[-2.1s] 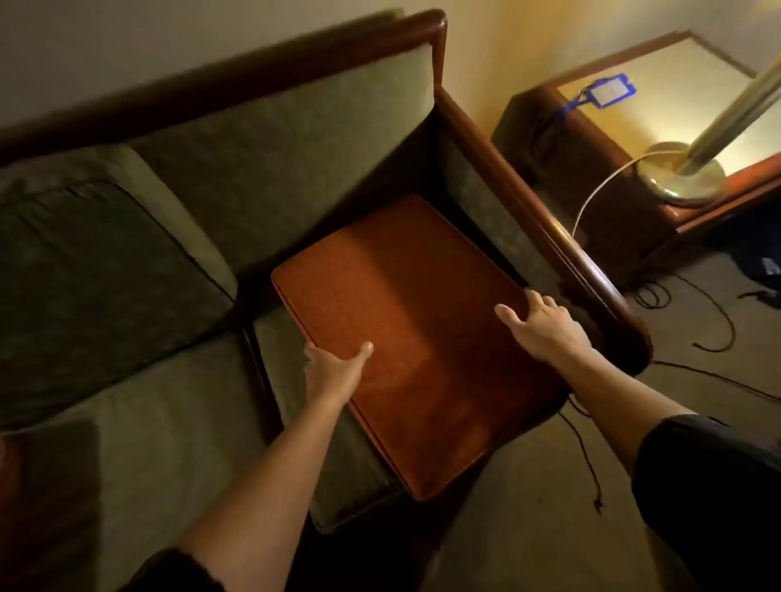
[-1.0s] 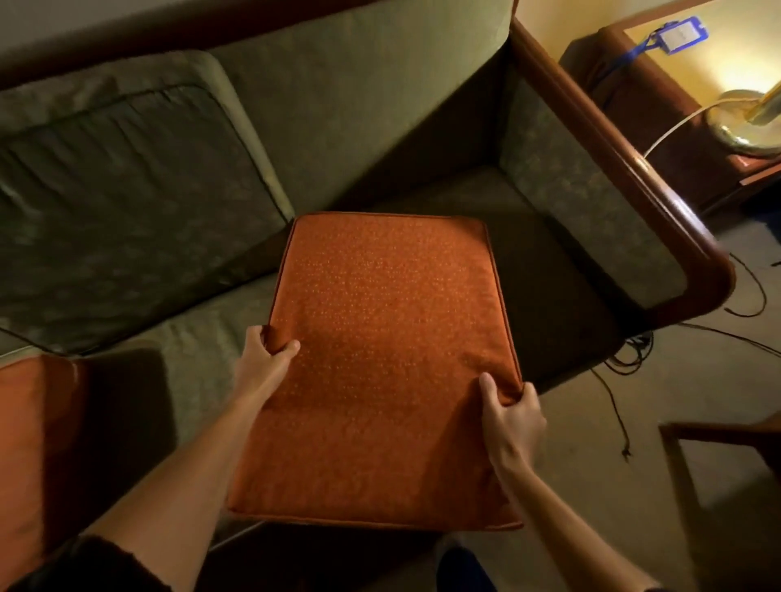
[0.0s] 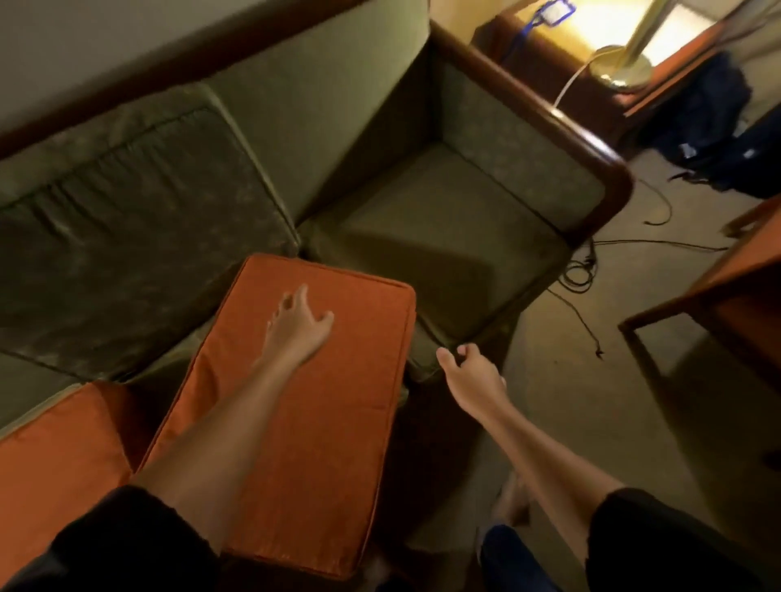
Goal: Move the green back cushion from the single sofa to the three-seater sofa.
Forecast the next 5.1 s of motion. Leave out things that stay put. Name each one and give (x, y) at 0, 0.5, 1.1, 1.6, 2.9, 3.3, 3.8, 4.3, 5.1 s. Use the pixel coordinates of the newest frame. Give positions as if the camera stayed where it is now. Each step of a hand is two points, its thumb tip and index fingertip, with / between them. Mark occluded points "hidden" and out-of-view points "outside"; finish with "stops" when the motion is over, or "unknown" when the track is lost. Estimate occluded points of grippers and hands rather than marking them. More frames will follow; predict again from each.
green patterned back cushion: hidden outside outside outside outside outside outside (575, 129) (381, 66)
left hand: (329, 309)/(300, 283) outside/(741, 149) outside outside outside outside outside outside outside
right hand: (442, 345)/(460, 347) outside outside outside outside outside outside outside outside

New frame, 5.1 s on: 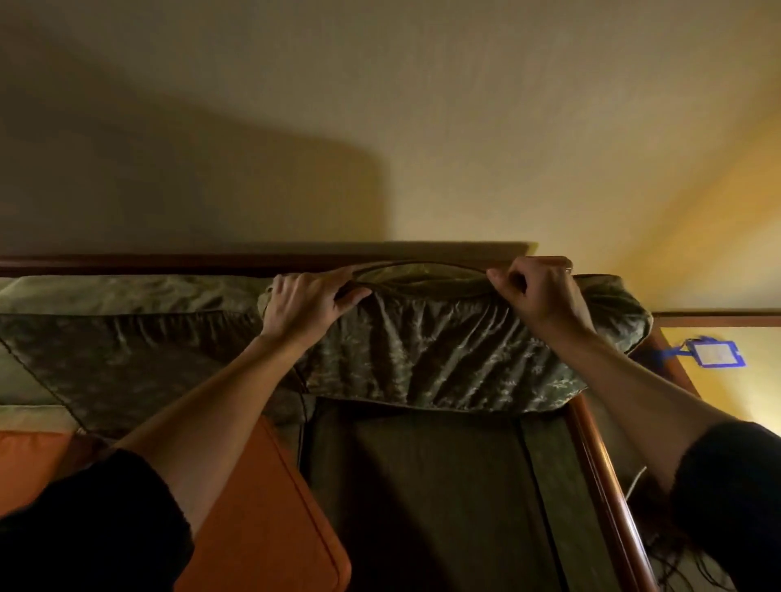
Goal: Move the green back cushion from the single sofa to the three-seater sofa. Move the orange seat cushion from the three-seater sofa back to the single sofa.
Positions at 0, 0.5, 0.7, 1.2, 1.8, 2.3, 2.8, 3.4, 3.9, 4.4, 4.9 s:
orange cushion: (250, 531) (250, 531) (250, 531) (250, 531) (250, 531) outside outside outside outside outside outside
green patterned back cushion: (451, 339) (432, 352) (430, 350) (430, 352) (441, 342) stops
left hand: (365, 290)/(346, 276) (362, 314)/(344, 298) (362, 322)/(347, 292) (355, 317)/(345, 285) (142, 462)/(136, 445) (94, 519)/(92, 514) (121, 523)/(125, 534) outside outside outside outside
right hand: (493, 269)/(510, 286) (459, 312)/(469, 299) (458, 327)/(465, 293) (456, 323)/(464, 285) (213, 449)/(221, 411) (167, 466)/(187, 446) (207, 489)/(231, 496) outside outside outside outside

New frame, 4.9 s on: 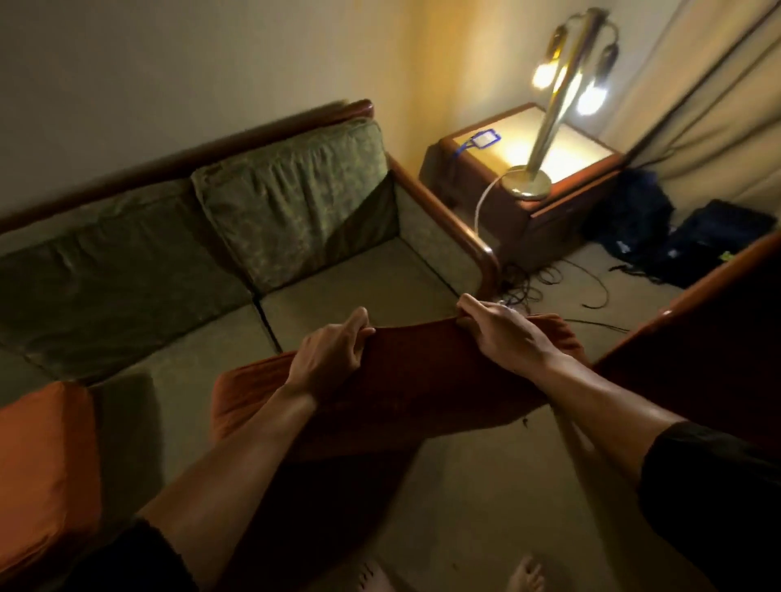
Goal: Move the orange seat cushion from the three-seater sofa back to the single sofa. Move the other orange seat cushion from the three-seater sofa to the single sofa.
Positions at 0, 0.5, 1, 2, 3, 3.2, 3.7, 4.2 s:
orange cushion: (400, 385) outside outside outside outside outside hidden hidden
left hand: (372, 331)/(362, 332) outside outside outside outside outside (636, 209)/(614, 171) (260, 452)/(169, 426)
right hand: (462, 321)/(464, 318) outside outside outside outside outside (673, 206)/(670, 165) (325, 372)/(293, 301)

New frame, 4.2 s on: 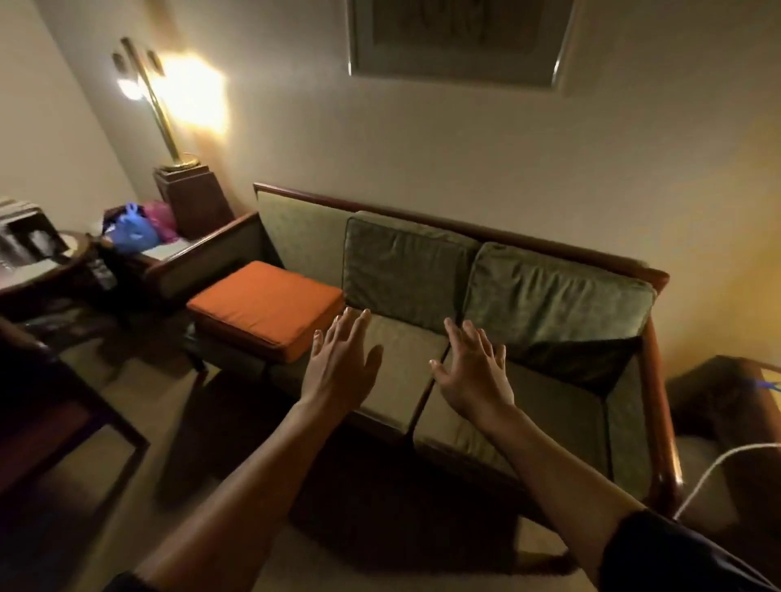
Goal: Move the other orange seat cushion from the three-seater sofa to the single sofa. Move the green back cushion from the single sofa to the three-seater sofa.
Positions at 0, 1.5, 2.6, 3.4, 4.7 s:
orange cushion: (266, 308) (266, 308) (261, 303) (297, 345) hidden
left hand: (379, 347)/(367, 308) (202, 269)/(194, 269) (238, 281)/(224, 276) (259, 332)/(250, 323) outside
right hand: (432, 356)/(452, 315) (255, 265)/(268, 261) (322, 288)/(334, 289) (347, 336)/(372, 336) outside

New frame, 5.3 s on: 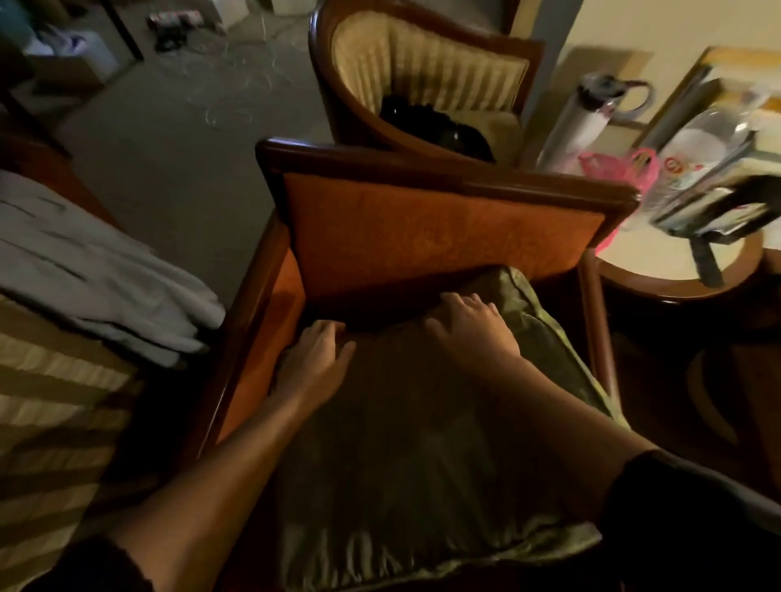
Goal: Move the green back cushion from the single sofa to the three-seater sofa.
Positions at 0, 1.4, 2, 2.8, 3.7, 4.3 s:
green patterned back cushion: (433, 439) outside outside outside outside outside
left hand: (351, 340)/(344, 323) (280, 556)/(281, 573) unknown
right hand: (430, 318)/(446, 290) outside/(619, 553) unknown

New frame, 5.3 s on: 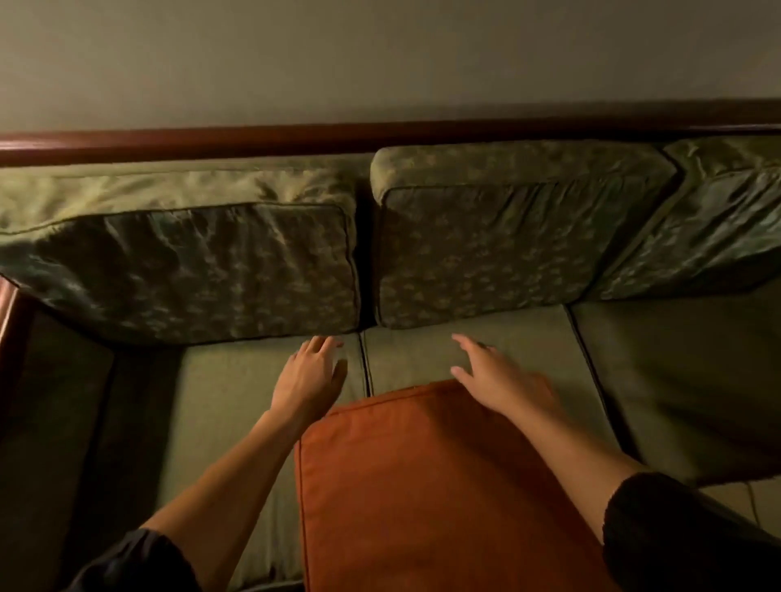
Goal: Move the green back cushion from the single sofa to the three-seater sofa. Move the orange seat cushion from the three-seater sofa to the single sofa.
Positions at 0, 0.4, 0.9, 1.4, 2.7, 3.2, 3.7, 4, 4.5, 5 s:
orange cushion: (445, 500) (445, 500) (445, 500) (453, 517) (449, 358) (437, 336) (439, 329) (393, 376) outside hidden
left hand: (345, 359)/(342, 340) (385, 473)/(381, 446) outside outside (374, 386)/(360, 317) (381, 352)/(376, 266) (391, 357)/(367, 287) (328, 465)/(290, 391) unknown
right hand: (453, 365)/(456, 331) (471, 479)/(466, 437) outside outside (463, 378)/(464, 305) (462, 352)/(442, 258) (478, 306)/(411, 259) (423, 348)/(331, 335) outside unknown

